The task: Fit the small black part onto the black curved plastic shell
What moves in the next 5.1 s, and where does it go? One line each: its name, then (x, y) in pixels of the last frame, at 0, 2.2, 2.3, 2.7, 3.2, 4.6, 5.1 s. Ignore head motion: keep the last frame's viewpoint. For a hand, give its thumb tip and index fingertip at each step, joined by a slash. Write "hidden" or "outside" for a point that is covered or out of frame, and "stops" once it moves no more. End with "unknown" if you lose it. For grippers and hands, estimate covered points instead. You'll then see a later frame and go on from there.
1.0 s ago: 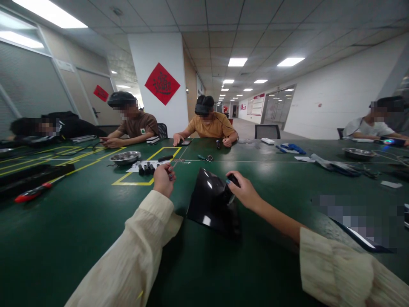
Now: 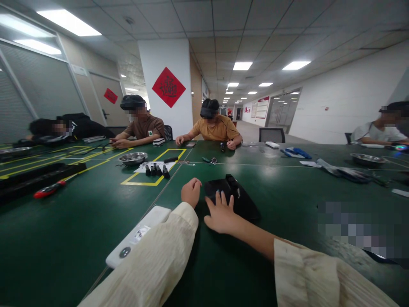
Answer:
black curved plastic shell: (233, 202) hidden (307, 185) (315, 186) (315, 186) (245, 178) (241, 208)
small black plastic part: (233, 186) hidden (322, 161) (249, 163) (205, 199) (208, 196) (208, 196)
left hand: (197, 184)/(200, 188) (194, 185)/(197, 190) (195, 185)/(198, 190) (191, 183)/(195, 184) (179, 180)/(182, 178) (186, 179)/(189, 178) (189, 179)/(192, 178)

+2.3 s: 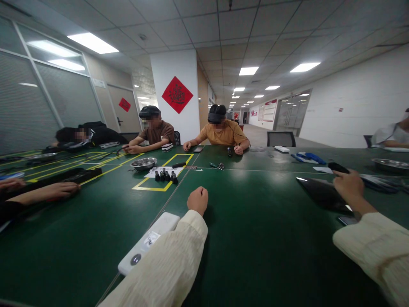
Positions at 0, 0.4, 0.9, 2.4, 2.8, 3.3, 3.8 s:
black curved plastic shell: (323, 194) (333, 197) (333, 197) (254, 186) (251, 218) stops
small black plastic part: (339, 169) (259, 170) (213, 207) (216, 204) stops
left hand: (203, 191)/(206, 197) (199, 190)/(203, 191) (188, 186)/(191, 184) (195, 185)/(197, 185) (198, 185)/(200, 185) (201, 186)/(203, 186) (203, 186)/(205, 187)
right hand: (335, 172)/(330, 168) (266, 183)/(256, 175) (232, 217)/(221, 220) (250, 195)/(262, 179) (240, 201)/(250, 197) unknown

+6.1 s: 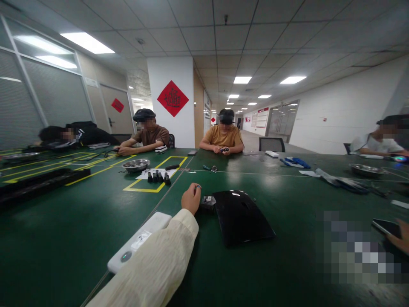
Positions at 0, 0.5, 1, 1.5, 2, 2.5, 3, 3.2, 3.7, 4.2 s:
small black plastic part: (208, 203) (208, 203) (209, 200) (205, 196) (205, 198) (206, 199) (206, 194) (207, 196) (205, 195) (202, 189)
left hand: (198, 188)/(200, 190) (197, 187)/(199, 188) (211, 202)/(212, 193) (213, 204)/(205, 188) (214, 201)/(217, 190) (202, 203)/(206, 195) (202, 194)/(204, 188) (207, 201)/(206, 189) (205, 201)/(198, 183) (201, 188)/(196, 188)

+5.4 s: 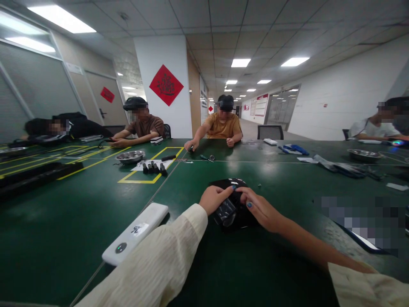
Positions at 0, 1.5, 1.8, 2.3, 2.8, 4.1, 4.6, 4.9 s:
black curved plastic shell: (234, 205) (239, 205) (239, 205) (239, 205) (233, 204) (235, 193) (227, 195) (225, 195)
small black plastic part: (226, 211) (239, 185) (239, 185) (239, 185) (239, 185) hidden (240, 193) (240, 193)
left hand: (233, 187)/(220, 201) (211, 185)/(210, 184) (212, 184)/(212, 181) (217, 184)/(220, 187) (231, 195)/(231, 202) (220, 188)/(221, 194) stops
right hand: (245, 203)/(236, 192) (256, 174)/(257, 171) (257, 186)/(253, 185) (255, 177)/(249, 175) (233, 201)/(223, 194) unknown

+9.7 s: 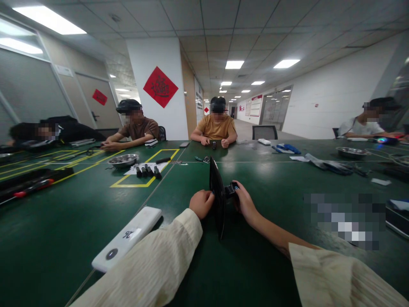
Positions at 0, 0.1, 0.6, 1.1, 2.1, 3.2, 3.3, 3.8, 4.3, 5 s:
left hand: (213, 193)/(212, 204) (213, 193)/(212, 204) (213, 192)/(212, 205) (213, 191)/(213, 202) (213, 190)/(214, 199) stops

